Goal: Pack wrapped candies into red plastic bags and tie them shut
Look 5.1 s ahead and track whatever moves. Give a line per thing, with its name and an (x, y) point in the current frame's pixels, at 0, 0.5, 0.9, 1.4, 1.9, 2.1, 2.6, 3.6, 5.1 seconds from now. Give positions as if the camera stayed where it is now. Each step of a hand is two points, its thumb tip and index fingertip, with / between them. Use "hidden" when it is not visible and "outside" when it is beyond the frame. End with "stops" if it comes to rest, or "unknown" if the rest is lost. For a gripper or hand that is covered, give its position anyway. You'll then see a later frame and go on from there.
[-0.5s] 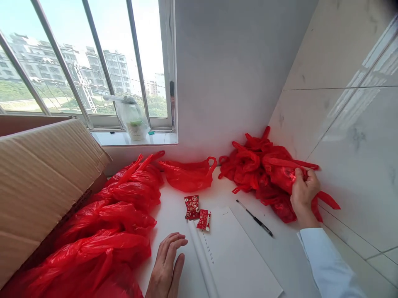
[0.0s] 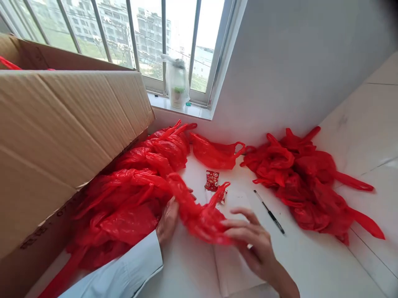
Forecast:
red plastic bag of candies: (204, 218) (200, 227) (204, 228) (199, 221) (202, 222) (198, 223) (202, 218) (205, 210) (215, 202)
white paper notepad: (239, 257) (239, 257) (239, 257) (239, 243) (256, 224) (263, 225) stops
left hand: (183, 191)/(194, 196) (185, 206)/(195, 220) (194, 242)/(199, 231) (179, 222)/(183, 211) (192, 226)/(191, 212) (192, 244)/(198, 213) (194, 212)/(201, 209) (197, 200)/(200, 205) (184, 196)/(183, 199)
right hand: (238, 241)/(231, 237) (225, 222)/(221, 213) (229, 217)/(222, 214) (234, 216)/(237, 200) (242, 206)/(239, 198) (208, 229)/(205, 215) (214, 214)/(211, 214) (219, 201)/(221, 205) (265, 197)/(259, 198)

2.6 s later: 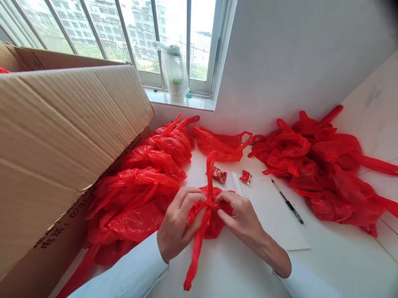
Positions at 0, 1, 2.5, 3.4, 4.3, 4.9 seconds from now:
red plastic bag of candies: (208, 214) (211, 205) (219, 199) (214, 206) (217, 231) (218, 215)
left hand: (199, 208)/(207, 205) (202, 195)/(206, 200) (187, 194)/(186, 197) (233, 264)/(247, 274) (190, 233)/(196, 231) (203, 211)/(217, 201)
right hand: (222, 209)/(218, 209) (226, 195)/(228, 199) (275, 190)/(269, 192) (222, 262)/(219, 219) (231, 214)/(229, 224) (231, 217)/(229, 203)

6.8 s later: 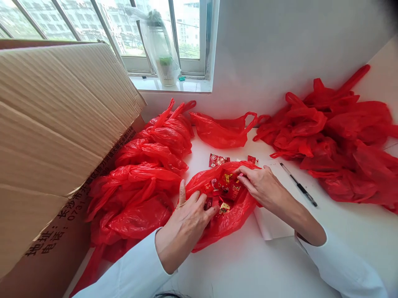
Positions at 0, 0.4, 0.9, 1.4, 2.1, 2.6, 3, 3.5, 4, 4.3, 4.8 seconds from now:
red plastic bag of candies: (221, 203) (223, 204) (225, 205) (224, 205) (224, 209) (224, 208) (224, 210) (223, 211) (225, 213) (224, 214) (228, 213)
shiny red and gold candy packet: hidden hidden hidden hidden hidden (228, 219) (256, 148) hidden hidden hidden hidden
left hand: (207, 212)/(219, 209) (208, 216)/(216, 206) (218, 226)/(221, 234) (225, 219)/(228, 195) (216, 223)/(223, 214) (214, 225)/(216, 219) (220, 229)/(215, 224) (224, 227)/(220, 228) (193, 218)/(203, 190) (196, 221)/(197, 199) (189, 231)/(209, 220)
right hand: (240, 175)/(236, 179) (237, 189)/(241, 190) (246, 183)/(244, 188) (242, 183)/(235, 184) (236, 195)/(234, 191) (228, 217)/(237, 228) (267, 147)/(265, 154) (228, 197)/(222, 195) (254, 212)/(246, 226) (255, 218)/(248, 237) (258, 219)/(240, 202)

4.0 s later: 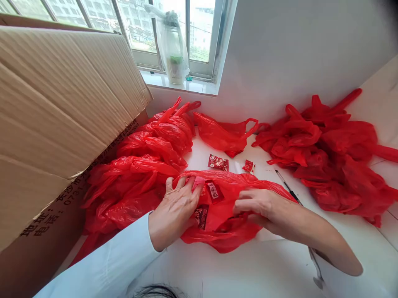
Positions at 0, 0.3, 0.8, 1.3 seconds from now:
red plastic bag of candies: (221, 211) (220, 212) (224, 212) (224, 223)
left hand: (188, 214)/(201, 188) (192, 217)/(194, 196) (184, 226)/(204, 217) (179, 235)/(205, 210)
right hand: (249, 212)/(240, 225) (249, 217)/(242, 235) (252, 220)/(236, 203) (261, 244)/(244, 227)

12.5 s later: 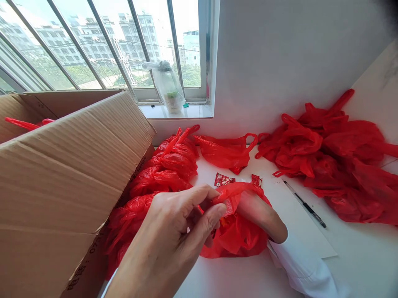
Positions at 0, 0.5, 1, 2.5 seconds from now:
red plastic bag of candies: (233, 222) (234, 223) (234, 227) (250, 229)
left hand: (225, 206)/(217, 227) (227, 206)/(217, 224) (213, 193)/(207, 215) (207, 220)/(213, 164)

